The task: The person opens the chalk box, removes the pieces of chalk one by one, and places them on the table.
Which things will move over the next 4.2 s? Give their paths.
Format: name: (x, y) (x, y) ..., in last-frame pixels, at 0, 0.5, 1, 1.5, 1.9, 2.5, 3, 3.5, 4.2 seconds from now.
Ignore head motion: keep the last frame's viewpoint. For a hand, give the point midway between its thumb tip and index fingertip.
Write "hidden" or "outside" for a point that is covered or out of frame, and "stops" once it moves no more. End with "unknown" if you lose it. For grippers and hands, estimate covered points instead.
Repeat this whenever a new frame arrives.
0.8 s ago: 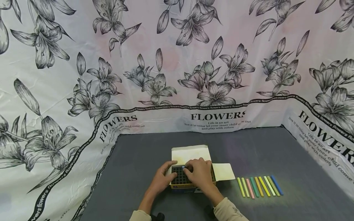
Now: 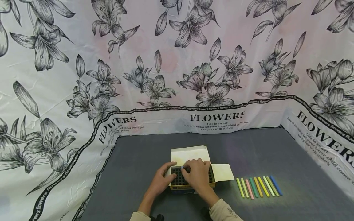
light blue chalk stick: hidden (182, 165) (185, 165) (196, 167) (206, 168) (223, 169) (242, 172) (263, 175) (281, 181)
right hand: (185, 167) (184, 162) (186, 159) (197, 158) (207, 160) (226, 162) (244, 164) (265, 166) (278, 170)

